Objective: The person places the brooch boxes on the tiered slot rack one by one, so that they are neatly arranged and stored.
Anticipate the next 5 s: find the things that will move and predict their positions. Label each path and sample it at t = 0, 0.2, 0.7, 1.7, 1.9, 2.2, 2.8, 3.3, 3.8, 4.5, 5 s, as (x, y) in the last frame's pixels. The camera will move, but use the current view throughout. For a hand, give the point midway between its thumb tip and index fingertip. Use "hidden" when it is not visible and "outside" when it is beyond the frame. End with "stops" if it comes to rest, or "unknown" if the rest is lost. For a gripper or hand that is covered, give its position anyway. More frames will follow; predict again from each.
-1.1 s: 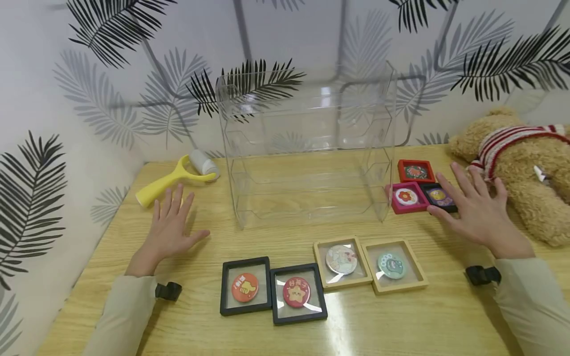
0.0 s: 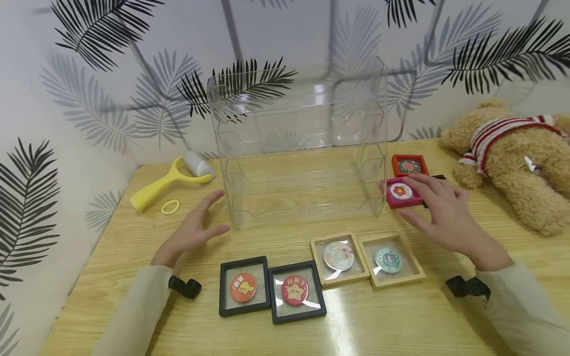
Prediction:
black frame box with orange thumbs-up badge: (243, 287) (243, 287) (243, 287) (243, 287) (243, 287) (243, 287) (244, 288) (241, 277) (235, 264) (240, 232) (261, 119)
left hand: (233, 206) (237, 205) (242, 203) stops
right hand: (391, 194) (380, 203) (339, 222) (262, 267) (259, 269) (257, 272) (259, 273) (256, 263) (255, 250) (256, 197) (284, 98)

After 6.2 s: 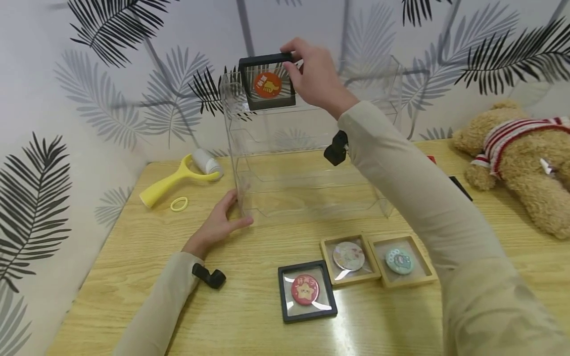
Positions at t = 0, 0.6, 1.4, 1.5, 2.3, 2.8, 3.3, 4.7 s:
black frame box with red star badge: (305, 290) (305, 290) (305, 290) (305, 290) (305, 290) (305, 290) (305, 290) (305, 247)
right hand: (285, 67) (307, 86) (297, 185) (299, 192) (311, 235) (317, 272) (316, 283) (323, 221)

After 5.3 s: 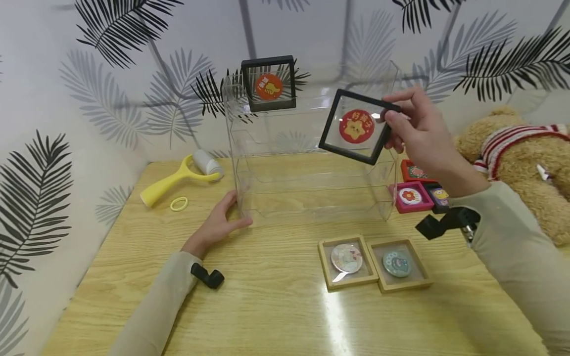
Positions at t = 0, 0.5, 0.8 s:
black frame box with red star badge: (357, 127) (350, 66) (348, 51)
right hand: (378, 113) (371, 54) (369, 42)

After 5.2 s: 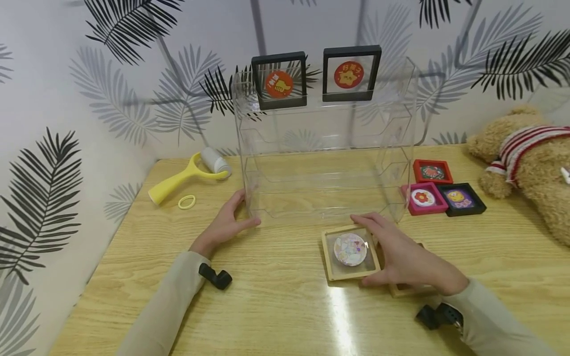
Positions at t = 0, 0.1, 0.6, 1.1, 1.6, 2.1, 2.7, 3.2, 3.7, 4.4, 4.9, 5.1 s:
wooden frame box with white floral badge: (351, 251) (351, 251) (346, 242) (337, 242) (337, 223) (313, 145) (289, 112) (284, 127) stops
right hand: (351, 243) (351, 243) (350, 240) (346, 221) (338, 192) (331, 135) (307, 107) (301, 113) (336, 130) (371, 173) (376, 205) (371, 218)

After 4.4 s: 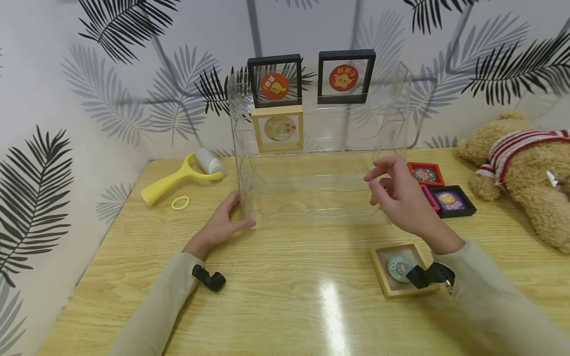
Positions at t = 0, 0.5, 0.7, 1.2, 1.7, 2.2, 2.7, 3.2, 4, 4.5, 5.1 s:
wooden frame box with teal badge: (402, 269) (402, 269) (402, 269) (402, 269) (402, 269) (402, 269) (389, 253) (370, 258) (358, 161) (356, 99) (345, 125)
right hand: (365, 175) (370, 206) (365, 219) (383, 243) (399, 261) (397, 259) (387, 244) (374, 230) (378, 149) (376, 98) (363, 109)

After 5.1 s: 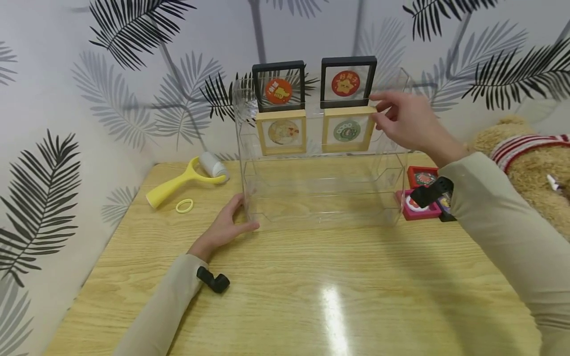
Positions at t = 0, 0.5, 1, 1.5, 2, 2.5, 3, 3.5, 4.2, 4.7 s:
small red brooch box: (425, 178) (425, 178) (425, 178) (425, 178) (425, 178) (427, 178) (423, 177) (425, 173) (438, 154) (455, 134)
right hand: (365, 114) (393, 108) (416, 124) (426, 161) (425, 175) (425, 176) (422, 176) (421, 175) (431, 155) (468, 128)

